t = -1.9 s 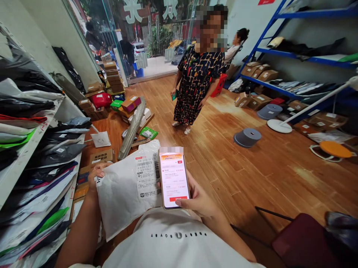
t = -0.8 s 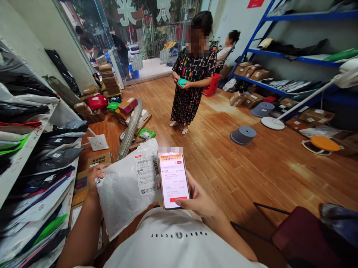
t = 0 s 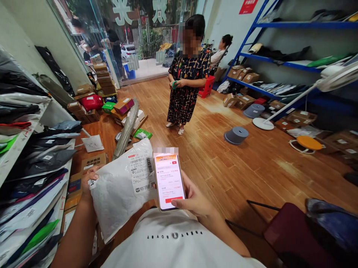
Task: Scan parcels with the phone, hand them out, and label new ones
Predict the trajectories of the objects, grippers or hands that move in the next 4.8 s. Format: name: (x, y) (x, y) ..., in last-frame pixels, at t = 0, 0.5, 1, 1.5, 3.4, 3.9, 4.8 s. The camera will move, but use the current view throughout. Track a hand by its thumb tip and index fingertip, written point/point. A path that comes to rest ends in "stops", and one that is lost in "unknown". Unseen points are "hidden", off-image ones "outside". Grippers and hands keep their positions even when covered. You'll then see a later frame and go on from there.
smartphone: (169, 181) (169, 182) (168, 180) (168, 177) (153, 153) (172, 124) (197, 138)
white plastic mailer parcel: (123, 188) (122, 188) (122, 187) (122, 185) hidden (142, 153) (191, 176)
right hand: (172, 205)/(166, 170) (172, 205)/(166, 170) (171, 202)/(165, 170) (170, 199)/(165, 166) (156, 152)/(155, 146) (173, 123)/(169, 121) (192, 129)/(188, 138)

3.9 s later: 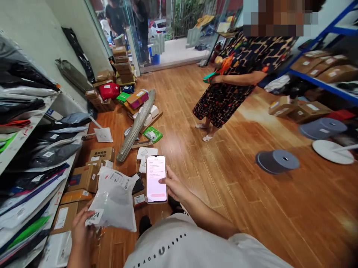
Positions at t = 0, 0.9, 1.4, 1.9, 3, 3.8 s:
smartphone: (157, 179) (196, 208) outside (319, 211) (347, 109) (349, 111)
white plastic mailer parcel: (114, 199) outside outside (265, 267) (277, 116) (277, 104)
left hand: (95, 211)/(92, 207) outside outside outside (268, 107)/(263, 110) (269, 97)/(268, 97)
right hand: (158, 182)/(157, 168) (193, 188)/(182, 202) (254, 245)/outside (323, 194)/(289, 199) (357, 101)/(328, 104) outside/(327, 104)

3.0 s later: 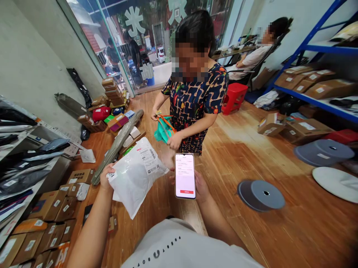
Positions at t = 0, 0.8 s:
white plastic mailer parcel: (136, 175) (151, 157)
left hand: (115, 170)/(112, 172) (141, 151)/(140, 152)

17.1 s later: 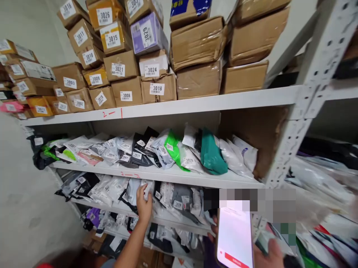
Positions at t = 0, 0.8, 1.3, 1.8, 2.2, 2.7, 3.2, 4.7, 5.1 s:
smartphone: (235, 234) (135, 170) (127, 161) (118, 178) (128, 209) hidden hidden hidden hidden
dark gray mailer parcel labeled 3007: (128, 160) (124, 158) (114, 155) (107, 166) (131, 188) outside hidden hidden hidden
left hand: (148, 192)/(147, 184) (123, 157)/(123, 161) (112, 149)/(114, 153) (93, 168)/(103, 164) (125, 192)/(136, 188) outside unknown
right hand: (254, 234)/(227, 221) (137, 168)/(137, 163) (128, 157)/(128, 153) (123, 177)/(120, 172) (122, 214)/(131, 204) unknown

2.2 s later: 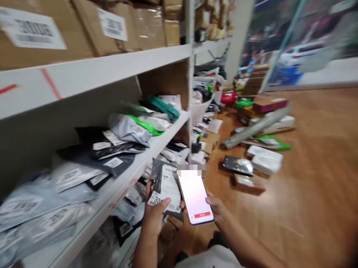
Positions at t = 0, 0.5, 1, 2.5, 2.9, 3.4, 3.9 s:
smartphone: (195, 196) (348, 200) outside outside outside outside outside
dark gray mailer parcel labeled 3007: (167, 188) (273, 179) outside (349, 155) (347, 155) (335, 154) (337, 149)
left hand: (170, 197)/(165, 184) (285, 192)/(242, 172) outside/(335, 165) outside/(319, 150) outside/(314, 149) (352, 163)/(307, 149) (357, 157)/(306, 145)
right hand: (205, 202)/(186, 194) (346, 181)/(309, 180) outside outside outside outside outside

